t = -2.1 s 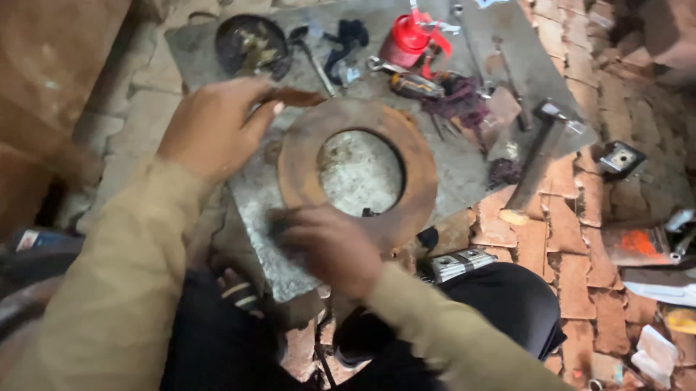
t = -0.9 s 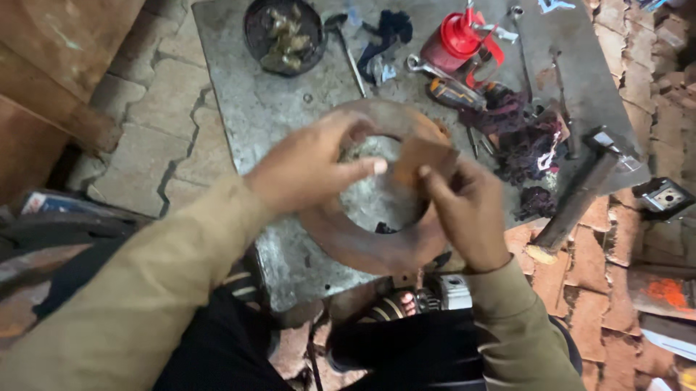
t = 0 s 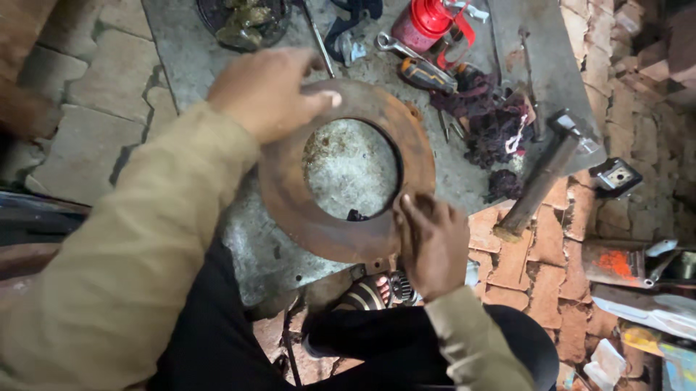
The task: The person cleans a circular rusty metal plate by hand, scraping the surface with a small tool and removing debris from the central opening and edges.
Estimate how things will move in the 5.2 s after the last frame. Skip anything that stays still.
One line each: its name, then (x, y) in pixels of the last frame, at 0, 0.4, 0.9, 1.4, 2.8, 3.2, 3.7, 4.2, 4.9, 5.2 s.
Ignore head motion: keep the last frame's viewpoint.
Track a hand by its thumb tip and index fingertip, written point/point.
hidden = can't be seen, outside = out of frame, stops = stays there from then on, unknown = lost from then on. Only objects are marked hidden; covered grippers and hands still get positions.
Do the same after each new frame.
rusty metal ring plate: (348, 171) (348, 171) (356, 178) (357, 182) (356, 177) (355, 177) (355, 179) (335, 184) (319, 184) (319, 186)
small brown sandpaper piece: (407, 203) (399, 197) (412, 197) (420, 198) (415, 202) (406, 189) (416, 161) (395, 152) (372, 130) (383, 179)
left hand: (341, 92)/(320, 64) (348, 32)/(334, 25) (341, 131)/(321, 80) (325, 138)/(289, 95) (313, 142)/(288, 96) (317, 141)/(288, 95) (319, 143)/(291, 95) (293, 144)/(261, 96) (280, 146)/(242, 99) (279, 146)/(241, 96)
right hand: (401, 216)/(404, 197) (396, 212)/(401, 188) (407, 212)/(411, 191) (412, 209)/(417, 191) (404, 215)/(407, 197) (403, 191)/(403, 173) (413, 169)/(410, 153) (399, 160)/(397, 148) (376, 150)/(371, 137) (385, 194)/(382, 182)

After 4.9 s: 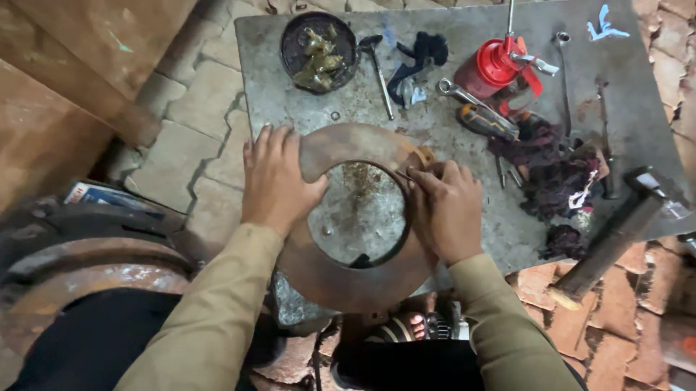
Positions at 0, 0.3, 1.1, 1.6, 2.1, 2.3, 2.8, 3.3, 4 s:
small brown sandpaper piece: (413, 171) (421, 219) (407, 176) (421, 177) (437, 186) (432, 158) (416, 151) (432, 162) (437, 169)
right hand: (416, 190)/(412, 177) (422, 235)/(420, 222) (411, 201)/(403, 180) (421, 196)/(417, 179) (435, 195)/(437, 185) (434, 172)/(433, 162) (419, 171)/(417, 160) (434, 181)/(432, 171) (444, 188)/(442, 181)

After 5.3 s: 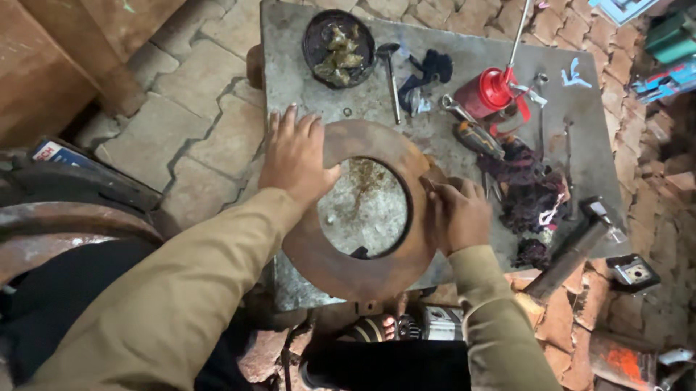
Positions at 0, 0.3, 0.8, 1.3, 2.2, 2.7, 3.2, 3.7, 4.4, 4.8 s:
rusty metal ring plate: (362, 210) (362, 210) (343, 182) (354, 183) (355, 197) (352, 195) (352, 197) (349, 200) (349, 195) (350, 194)
small brown sandpaper piece: (432, 181) (437, 194) (435, 210) (430, 212) (436, 228) (439, 219) (437, 222) (425, 229) (425, 190) (424, 197)
left hand: (338, 168)/(320, 119) (345, 164)/(336, 117) (368, 142)/(369, 99) (394, 274)/(393, 231) (397, 286)/(397, 244) (397, 286)/(397, 242) (395, 286)/(393, 244) (393, 288)/(392, 248) (395, 285)/(397, 232) (396, 277)/(395, 227)
right hand: (434, 194)/(435, 187) (436, 201)/(439, 199) (426, 220)/(427, 209) (422, 216)/(425, 209) (429, 228)/(434, 224) (429, 221)/(435, 215) (426, 223)/(433, 221) (419, 237)/(426, 232) (421, 201)/(430, 197) (421, 206)/(431, 202)

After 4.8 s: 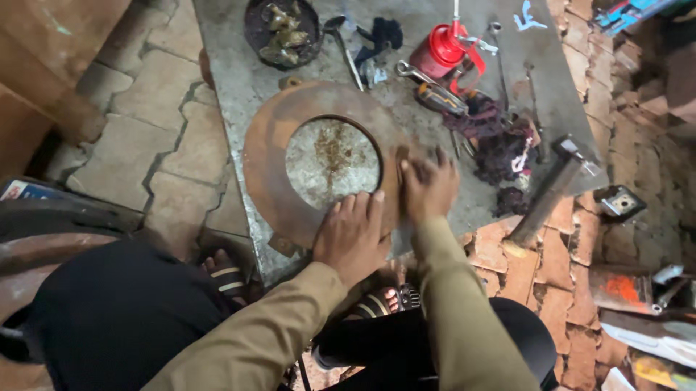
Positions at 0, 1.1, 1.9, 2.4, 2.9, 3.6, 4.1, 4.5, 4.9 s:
small brown sandpaper piece: (406, 157) (402, 152) (405, 195) (399, 195) (394, 192) (407, 146) (400, 155) (397, 184) (408, 165)
left hand: (387, 239)/(379, 192) (392, 239)/(382, 184) (393, 240)/(378, 176) (391, 240)/(376, 174) (391, 245)/(376, 175) (391, 243)/(378, 178) (393, 241)/(378, 172) stops
right hand: (403, 167)/(413, 162) (398, 167)/(407, 160) (399, 198)/(409, 192) (397, 200)/(406, 196) (390, 198)/(400, 192) (403, 159)/(412, 156) (395, 169)/(406, 166) (393, 190)/(402, 185) (404, 173)/(415, 170)

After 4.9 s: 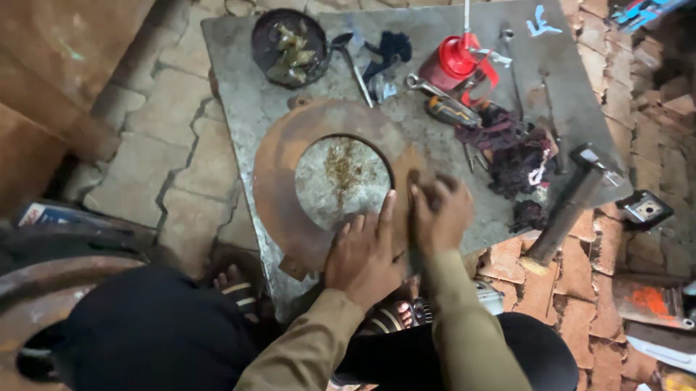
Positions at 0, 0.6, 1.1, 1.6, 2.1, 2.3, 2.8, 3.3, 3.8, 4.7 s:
small brown sandpaper piece: (416, 179) (418, 182) (402, 171) (402, 184) (422, 192) (412, 150) (402, 130) (408, 138) (404, 133) (415, 207)
right hand: (413, 188)/(425, 184) (414, 185)/(425, 182) (401, 180)/(409, 174) (404, 193)/(413, 187) (418, 200)/(428, 197) (413, 163)/(424, 158) (402, 143)/(416, 140) (406, 152)/(414, 146) (402, 146)/(411, 141) (412, 216)/(422, 209)

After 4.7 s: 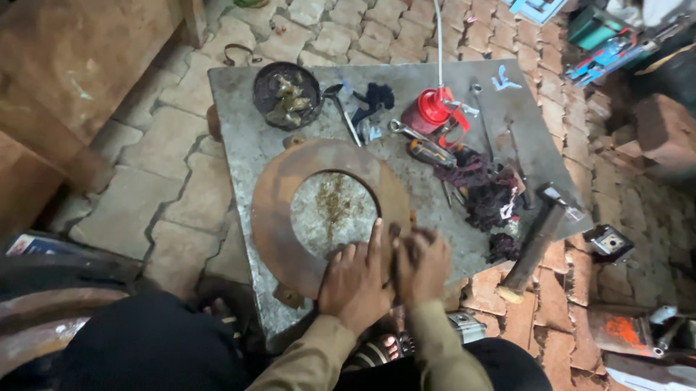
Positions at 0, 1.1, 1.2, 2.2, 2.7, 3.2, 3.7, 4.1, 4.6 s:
rusty metal ring plate: (331, 219) (330, 214) (331, 210) (331, 209) (331, 216) (332, 214) (329, 204) (327, 211) (330, 211)
small brown sandpaper piece: (399, 232) (410, 213) (411, 206) (413, 205) (417, 218) (409, 197) (412, 191) (404, 245) (405, 239)
right hand: (397, 240)/(406, 234) (405, 220)/(415, 216) (406, 213)/(416, 211) (408, 214)/(417, 212) (411, 225)/(420, 219) (407, 206)/(416, 195) (409, 201)/(418, 201) (400, 253)/(413, 252) (400, 249)/(415, 242)

